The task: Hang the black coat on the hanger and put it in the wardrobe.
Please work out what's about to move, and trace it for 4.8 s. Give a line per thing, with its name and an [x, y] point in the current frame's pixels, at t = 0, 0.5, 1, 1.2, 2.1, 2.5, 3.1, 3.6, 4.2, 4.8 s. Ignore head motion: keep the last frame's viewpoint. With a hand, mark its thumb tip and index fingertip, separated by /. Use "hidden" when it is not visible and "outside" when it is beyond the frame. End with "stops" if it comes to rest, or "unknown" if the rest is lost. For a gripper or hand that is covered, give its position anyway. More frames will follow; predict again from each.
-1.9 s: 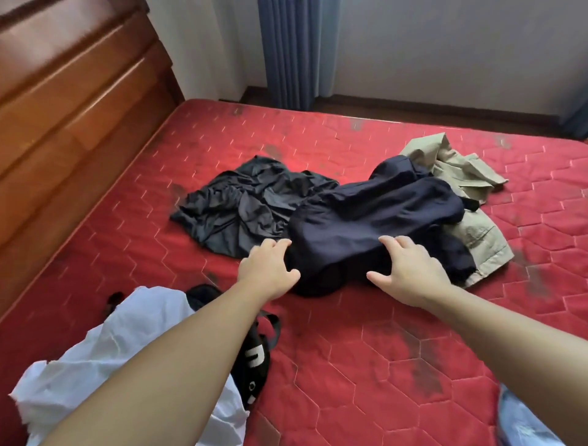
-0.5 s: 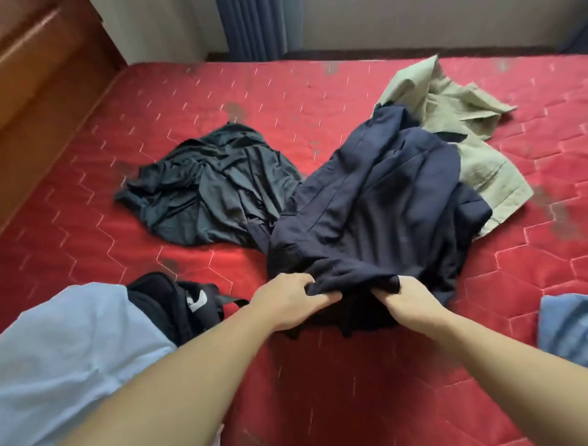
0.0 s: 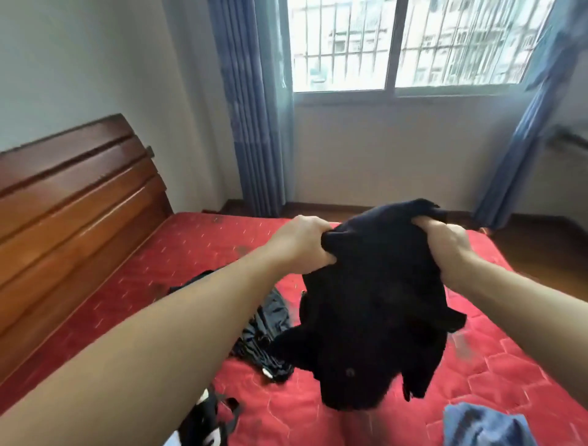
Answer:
black coat: [372, 303] [447, 420] [424, 406] [450, 371] [419, 419] outside hidden hidden hidden hidden
left hand: [333, 258]/[330, 251] [425, 263]/[420, 257] [462, 255]/[444, 261] [445, 276]/[443, 249] [486, 233]/[478, 279] [532, 294]/[545, 268] unknown
right hand: [409, 216]/[408, 228] [418, 282]/[412, 249] [424, 274]/[413, 279] [471, 217]/[462, 226] outside/[567, 338] unknown

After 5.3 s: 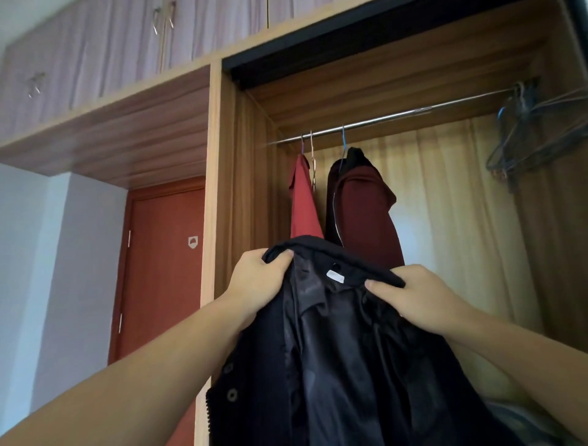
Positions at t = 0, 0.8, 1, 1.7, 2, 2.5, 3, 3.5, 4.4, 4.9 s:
black coat: [340, 359] [284, 280] [278, 272] [281, 255] [281, 253] [287, 261] [291, 285] [299, 327] outside outside
pink wire hanger: [313, 173] [313, 173] [313, 173] [296, 156] [307, 158] [310, 179] [312, 198] [357, 202] [402, 332] outside
maroon zip jacket on a blue hanger: [363, 216] [338, 256] [347, 252] [367, 273] stops
left hand: [288, 247]/[285, 267] [287, 214]/[280, 226] [281, 206]/[276, 218] [286, 191]/[281, 201] [286, 195]/[281, 205] [294, 200]/[287, 210] [302, 213]/[286, 226] [317, 226]/[301, 241] [298, 397]/[311, 369] [289, 282]/[298, 297]
right hand: [366, 280]/[395, 298] [313, 185]/[314, 198] [321, 169]/[321, 178] [314, 167]/[309, 173] [314, 164]/[317, 163] [326, 187]/[325, 203] [333, 217]/[333, 233] [367, 242]/[372, 273] [352, 306]/[373, 317] [357, 364]/[386, 387]

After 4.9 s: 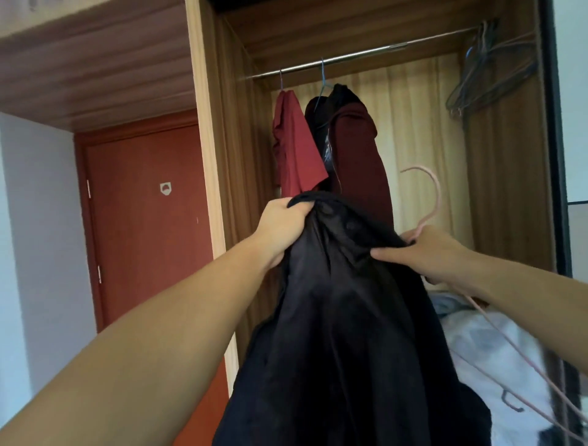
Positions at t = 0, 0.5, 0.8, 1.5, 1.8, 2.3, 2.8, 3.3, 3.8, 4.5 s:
black coat: [349, 336] [330, 361] [310, 366] [321, 369] [330, 389] [323, 396] [285, 381] [271, 401] [290, 396] [309, 367]
pink wire hanger: [455, 299] [445, 292] [446, 310] [406, 334] [404, 321] [397, 303] [371, 271] [278, 266] [260, 296] [285, 261]
left hand: [312, 201]/[319, 212] [318, 230]/[315, 240] [305, 231]/[302, 241] [317, 223]/[322, 226] [342, 252]/[342, 258] [358, 266]/[350, 267] [326, 236]/[316, 236] [226, 246]/[220, 245] [201, 273]/[197, 274] [244, 248]/[235, 246]
right hand: [369, 250]/[389, 260] [443, 236]/[434, 268] [442, 255]/[445, 293] [368, 280]/[383, 309] [375, 256]/[391, 281] [382, 283]/[398, 264] [335, 378]/[347, 351] [355, 318]/[361, 314] [364, 289]/[365, 289] [309, 264]/[320, 259]

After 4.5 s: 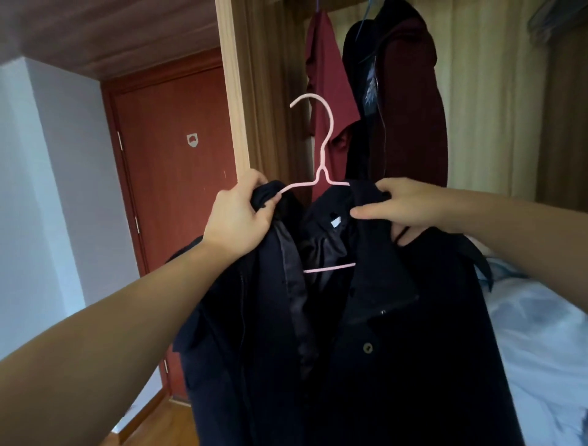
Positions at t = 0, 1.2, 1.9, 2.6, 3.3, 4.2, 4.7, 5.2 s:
black coat: [345, 326] [354, 337] [385, 342] [422, 338] [542, 256] outside [585, 128] [491, 143]
pink wire hanger: [322, 211] [346, 253] [376, 250] [388, 224] [510, 38] outside [544, 14] [458, 52]
left hand: [275, 195]/[264, 193] [259, 233]/[255, 223] [299, 229]/[311, 212] [357, 186]/[355, 186] outside unknown
right hand: [350, 215]/[362, 211] [327, 210]/[345, 225] [355, 202]/[371, 217] [430, 246]/[440, 266] outside/[548, 15] outside outside [476, 35]/[488, 41]

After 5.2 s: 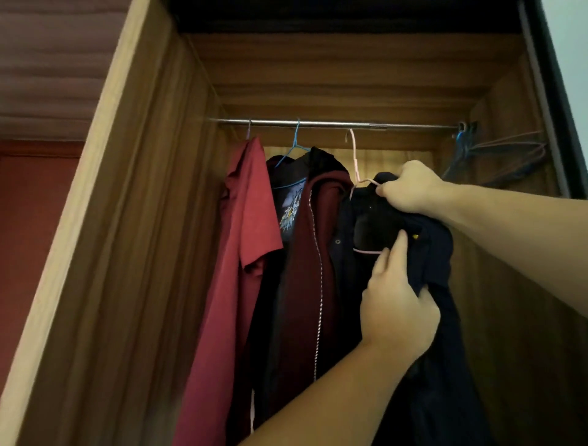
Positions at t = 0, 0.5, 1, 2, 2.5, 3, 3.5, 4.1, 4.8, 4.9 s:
black coat: [404, 308] [465, 315] [454, 272] [365, 245] [362, 229] [370, 237] [369, 241] [380, 242] [384, 272] [385, 275]
pink wire hanger: [363, 198] [448, 193] [428, 169] [364, 161] [355, 153] [360, 166] [360, 166] [359, 160] stops
right hand: [379, 187]/[391, 195] [489, 177]/[497, 182] [457, 168]/[458, 170] [374, 157]/[378, 161] [367, 155]/[371, 161] [376, 165]/[379, 170] [372, 179]/[376, 181] [384, 160]/[386, 162] [385, 187]/[395, 186] [384, 188]/[398, 185]

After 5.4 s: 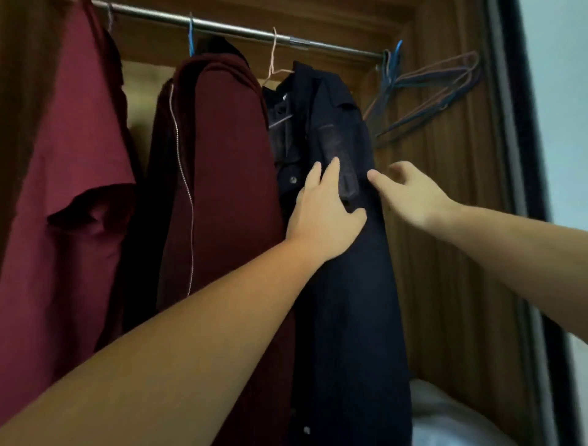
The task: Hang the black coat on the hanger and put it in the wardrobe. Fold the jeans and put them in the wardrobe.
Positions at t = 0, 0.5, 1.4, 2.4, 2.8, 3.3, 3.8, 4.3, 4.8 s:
left hand: [362, 207]/[334, 156] [453, 396]/[434, 327] unknown
right hand: [369, 168]/[388, 160] outside unknown

